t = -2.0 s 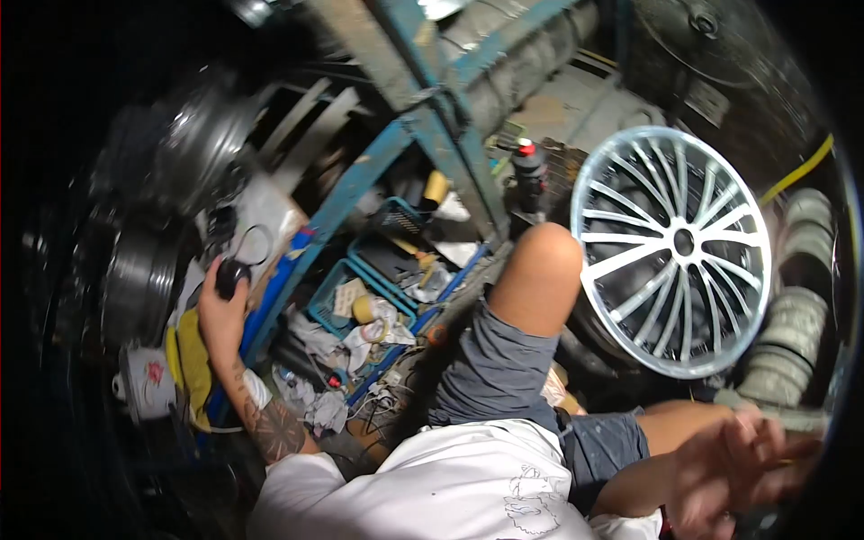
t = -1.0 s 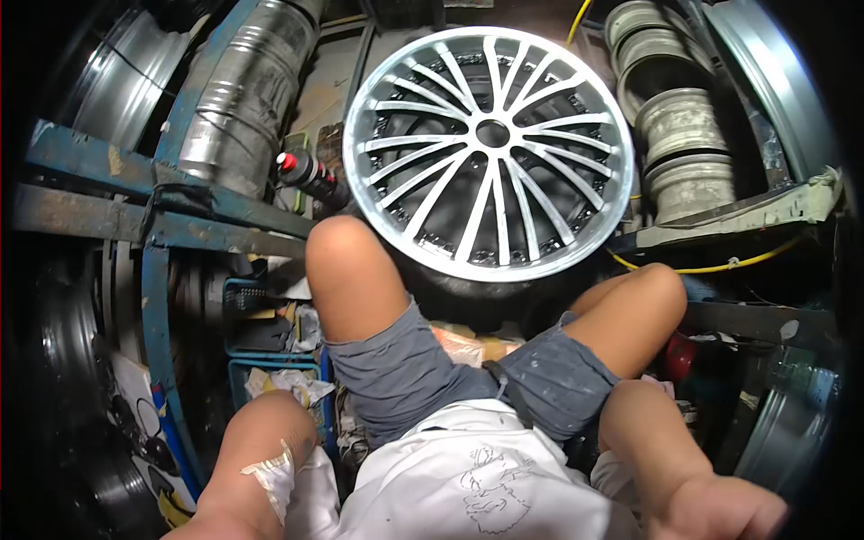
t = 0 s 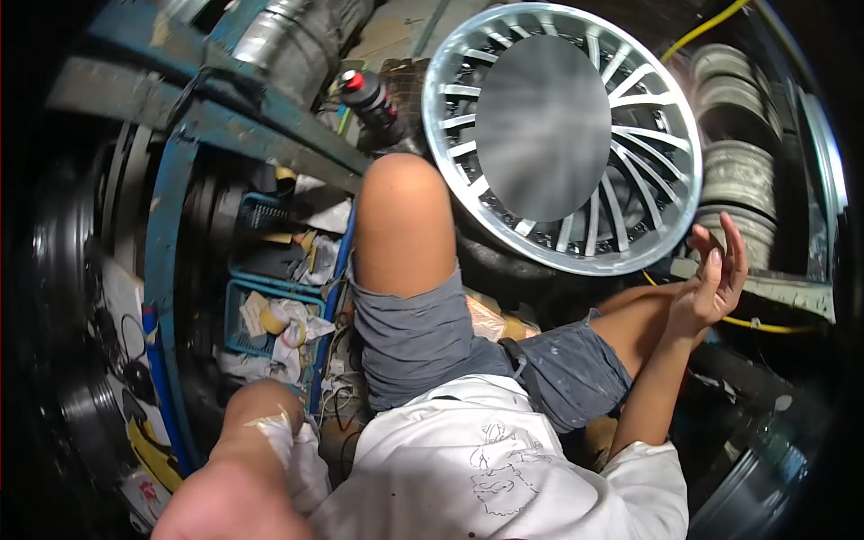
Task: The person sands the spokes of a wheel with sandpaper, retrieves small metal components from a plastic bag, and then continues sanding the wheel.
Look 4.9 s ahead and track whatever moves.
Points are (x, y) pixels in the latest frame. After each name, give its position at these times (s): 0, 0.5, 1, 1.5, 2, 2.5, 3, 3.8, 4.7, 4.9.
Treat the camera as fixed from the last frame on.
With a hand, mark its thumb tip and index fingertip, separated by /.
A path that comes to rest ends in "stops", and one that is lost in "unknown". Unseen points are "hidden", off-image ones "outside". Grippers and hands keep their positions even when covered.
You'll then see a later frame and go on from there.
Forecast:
right hand: (718, 257)/(735, 226) (686, 238)/(689, 210) (713, 248)/(710, 235) (715, 256)/(711, 247) (700, 245)/(695, 240) (712, 255)/(707, 250) (710, 247)/(703, 240) stops

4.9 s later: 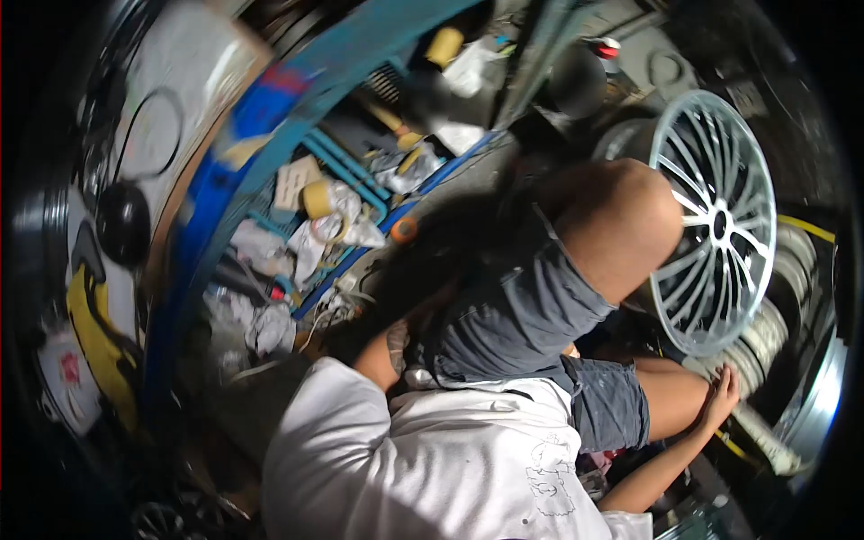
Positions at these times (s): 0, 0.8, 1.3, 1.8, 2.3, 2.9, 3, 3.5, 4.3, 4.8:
dark grey sandpaper piece: (355, 130) (355, 130) (355, 130) (355, 130) (355, 130) (355, 130) (355, 130) (355, 130) (386, 142) (391, 147)
left hand: (531, 297)/(530, 297) (481, 227)/(481, 232) (634, 115)/(634, 77) (690, 137)/(683, 55) (630, 230)/(637, 178) (377, 273)/(376, 265) (383, 254)/(381, 242) (396, 167)/(390, 168) (381, 143)/(372, 144) (391, 156)/(382, 155)
right hand: (727, 370)/(725, 364) (727, 383)/(725, 375) (733, 383)/(731, 377) (732, 399)/(731, 391) (730, 388)/(729, 380) unknown

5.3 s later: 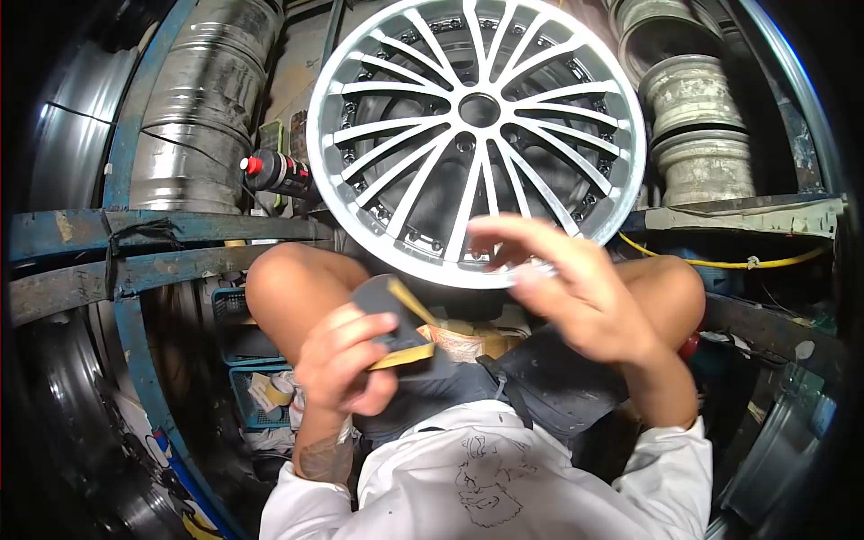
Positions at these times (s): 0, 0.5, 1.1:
dark grey sandpaper piece: (389, 319) (514, 121) (406, 68)
folded yellow-backed grey sandpaper piece: (412, 337) (502, 84) (498, 107)
left hand: (375, 356)/(369, 342) (461, 133)/(464, 123) (414, 71)/(410, 73)
right hand: (522, 308)/(501, 228) (533, 83)/(511, 111) (495, 96)/(480, 91)

